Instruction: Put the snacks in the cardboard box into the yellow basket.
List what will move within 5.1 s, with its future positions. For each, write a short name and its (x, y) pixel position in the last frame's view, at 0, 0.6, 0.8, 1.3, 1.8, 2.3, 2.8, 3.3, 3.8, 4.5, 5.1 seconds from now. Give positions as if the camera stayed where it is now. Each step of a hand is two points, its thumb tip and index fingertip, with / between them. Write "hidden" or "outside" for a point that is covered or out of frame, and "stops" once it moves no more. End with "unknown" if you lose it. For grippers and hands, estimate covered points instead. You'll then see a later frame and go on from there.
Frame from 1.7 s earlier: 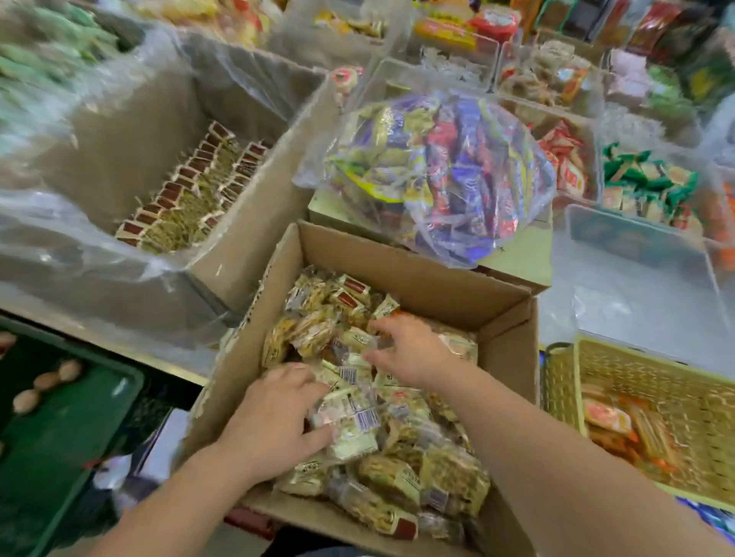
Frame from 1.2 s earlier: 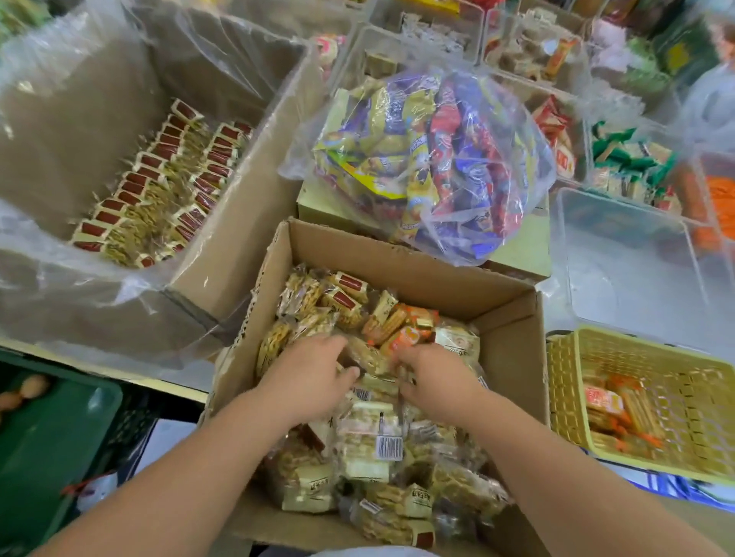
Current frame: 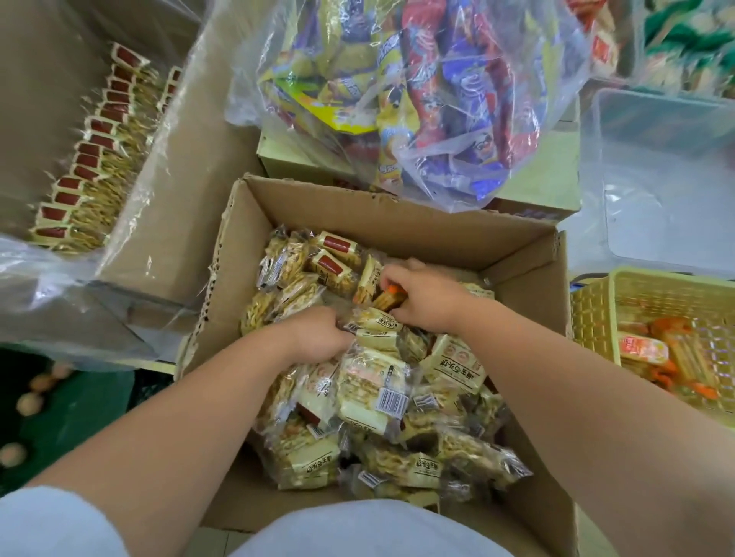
orange-ended biscuit packet: hidden (333, 320) (313, 303) (295, 314) (456, 336) (675, 399) (695, 397) hidden hidden hidden hidden
bunch of orange biscuit packets: (390, 296) (397, 307) (391, 308) (410, 297) (684, 338) (681, 351) (714, 355) (694, 356) stops
left hand: (351, 337)/(348, 317) (330, 316)/(333, 296) (303, 301)/(309, 290) (282, 318)/(283, 302) (425, 332)/(443, 326) (666, 404)/(670, 393) (715, 396)/(710, 364) (502, 470)/(494, 356) (401, 365)/(362, 336) (335, 390)/(274, 314) (331, 330)/(268, 318)
right hand: (391, 314)/(384, 292) (396, 334)/(388, 298) (393, 332)/(379, 300) (417, 318)/(398, 287) (706, 372)/(732, 342) (702, 392)/(704, 346) (734, 415)/(713, 377) (589, 411)/(577, 377) (455, 368)/(494, 346) (459, 345)/(445, 348) (400, 379)/(430, 349)

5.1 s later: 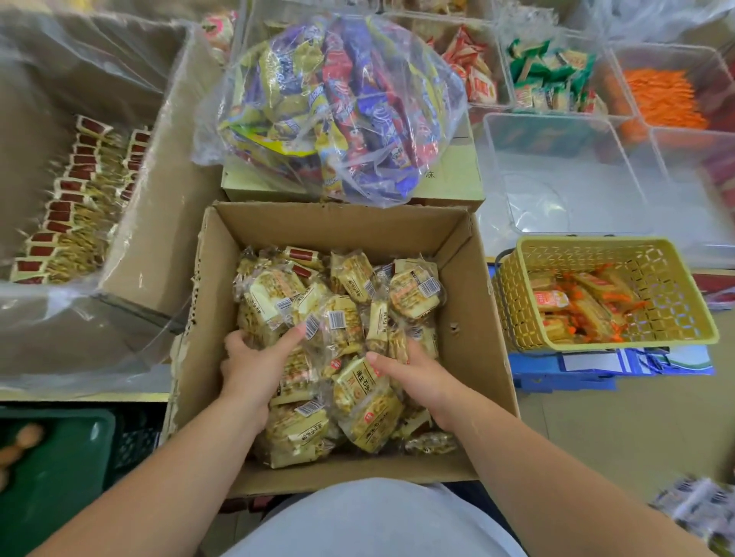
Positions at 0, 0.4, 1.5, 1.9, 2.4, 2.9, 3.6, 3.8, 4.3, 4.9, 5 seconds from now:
orange-ended biscuit packet: hidden hidden hidden hidden (293, 383) (315, 361) (323, 362) (318, 361) (320, 356) (317, 336) (319, 319)
left hand: (303, 316)/(246, 325) (326, 296)/(277, 290) (308, 342)/(286, 366) (290, 325)/(305, 341) (283, 345)/(300, 353) (312, 365)/(287, 345) (297, 369)/(293, 371) (298, 380)/(290, 371) (320, 372)/(312, 353) (315, 346)/(305, 333) (325, 332)/(312, 325)
right hand: (367, 347)/(392, 328) (369, 308)/(403, 275) (391, 356)/(382, 318) (293, 404)/(288, 342) (323, 428)/(314, 372) (354, 434)/(346, 391) (380, 374)/(389, 323) (379, 372)/(390, 323) (380, 372)/(391, 333) (395, 348)/(432, 292) (392, 347)/(426, 287)

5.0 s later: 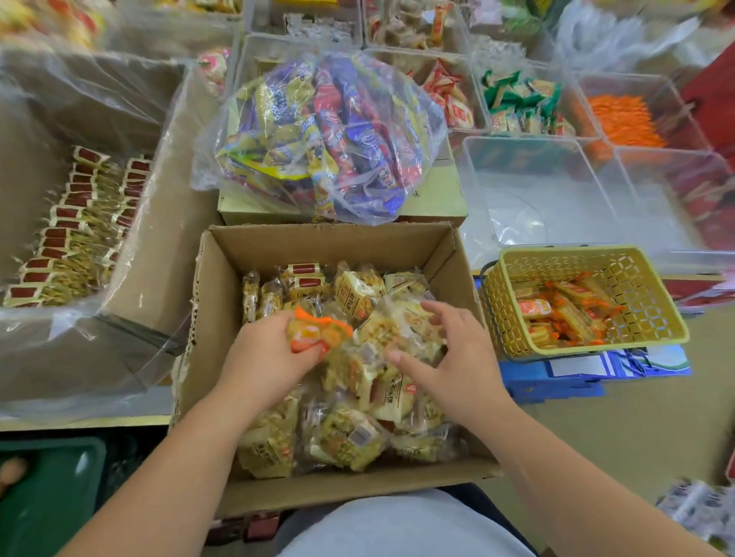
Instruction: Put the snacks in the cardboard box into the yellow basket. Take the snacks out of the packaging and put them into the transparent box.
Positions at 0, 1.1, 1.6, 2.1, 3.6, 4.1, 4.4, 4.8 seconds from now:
orange-ended biscuit packet: (316, 333) (538, 331) stops
cream cracker packet: hidden hidden hidden (408, 327) (385, 386) (483, 319) (525, 293) (600, 286)
cream cracker packet: hidden hidden hidden hidden (299, 388) (375, 336) (462, 331) (557, 322)
left hand: (322, 345)/(310, 338) (547, 339)/(523, 313) (445, 399)/(376, 350) (385, 400)/(364, 331) (303, 411)/(254, 336) (388, 327)/(353, 296) (453, 297)/(462, 289) (564, 290)/(538, 282)
right hand: (387, 355)/(417, 298) (599, 325)/(596, 286) (531, 354)/(509, 315) (421, 337)/(419, 285) (396, 371)/(398, 324) (507, 316)/(493, 270) (539, 281)/(509, 254) (596, 273)/(604, 241)

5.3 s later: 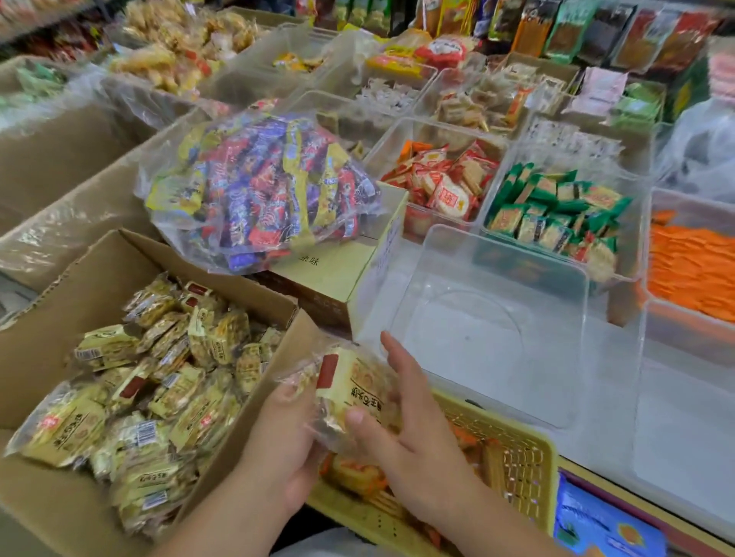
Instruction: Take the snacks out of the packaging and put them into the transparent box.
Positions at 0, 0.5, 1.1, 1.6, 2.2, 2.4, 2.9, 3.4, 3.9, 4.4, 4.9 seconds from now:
cream cracker packet: (354, 390) (426, 329) (414, 349) (417, 360) stops
cream cracker packet: hidden (380, 353) (356, 336) (361, 343) (437, 317) (441, 319) (413, 348) (415, 348) stops
cream cracker packet: hidden hidden (332, 362) (333, 372) (356, 371) (344, 370) (341, 374) (415, 386) (441, 368) (444, 312) (420, 336)
left hand: (320, 395)/(343, 396) (384, 336)/(387, 332) (337, 332)/(333, 332) (340, 339)/(339, 335) (349, 342)/(360, 343) (334, 343)/(349, 343) (337, 348)/(347, 344) (409, 428)/(433, 357) (447, 404)/(427, 334) (418, 387)/(392, 330) (415, 391)/(399, 322)
right hand: (349, 409)/(377, 336) (436, 358)/(430, 324) (415, 345)/(417, 347) (431, 320)/(426, 308) (443, 332)/(435, 305) (444, 321)/(445, 318) (413, 341)/(419, 332) (430, 353)/(415, 336) (425, 416)/(426, 350) (442, 314)/(447, 306) (409, 343)/(420, 324)

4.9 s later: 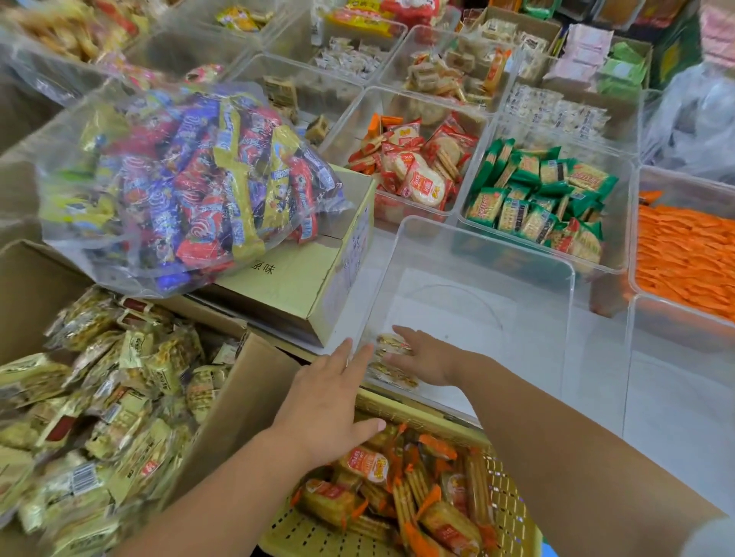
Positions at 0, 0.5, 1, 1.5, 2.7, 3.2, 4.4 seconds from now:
cream cracker packet: hidden hidden hidden hidden outside (109, 459) (376, 344)
bunch of cream cracker packets: hidden hidden hidden outside outside (53, 466) (318, 404)
left hand: (388, 417)/(369, 337) (150, 458)/(133, 414) outside/(151, 443) outside outside outside/(124, 396) (296, 396)/(336, 361)
right hand: (382, 354)/(395, 327) (199, 470)/(203, 409) (106, 529)/(147, 475) (116, 505)/(122, 433) outside outside/(109, 406) (370, 387)/(378, 353)

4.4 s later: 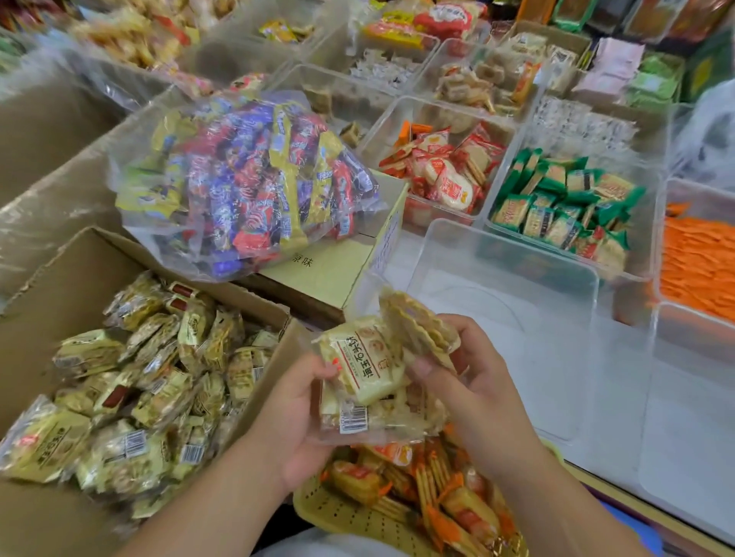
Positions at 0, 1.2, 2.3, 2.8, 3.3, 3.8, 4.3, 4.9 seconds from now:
cream cracker packet: (417, 327) (431, 316) (427, 331) stops
cream cracker packet: hidden (377, 359) (412, 382) (401, 357) (394, 416) (396, 416) (400, 433) (470, 301)
bunch of cream cracker packets: (362, 379) (312, 364) (332, 364) (339, 366) (317, 345) (309, 363) (306, 370) (306, 361)
left hand: (344, 368)/(376, 344) (304, 364)/(326, 335) (328, 373)/(350, 328) (347, 364)/(365, 334) (306, 342)/(329, 316) (302, 359)/(322, 330) (296, 366)/(319, 335) (294, 361)/(319, 334)
right hand: (412, 363)/(418, 334) (432, 319)/(440, 318) (391, 427)/(391, 336) (399, 381)/(411, 335) (390, 371)/(400, 341) (404, 406)/(428, 423) (386, 443)/(401, 414) (482, 296)/(497, 270)

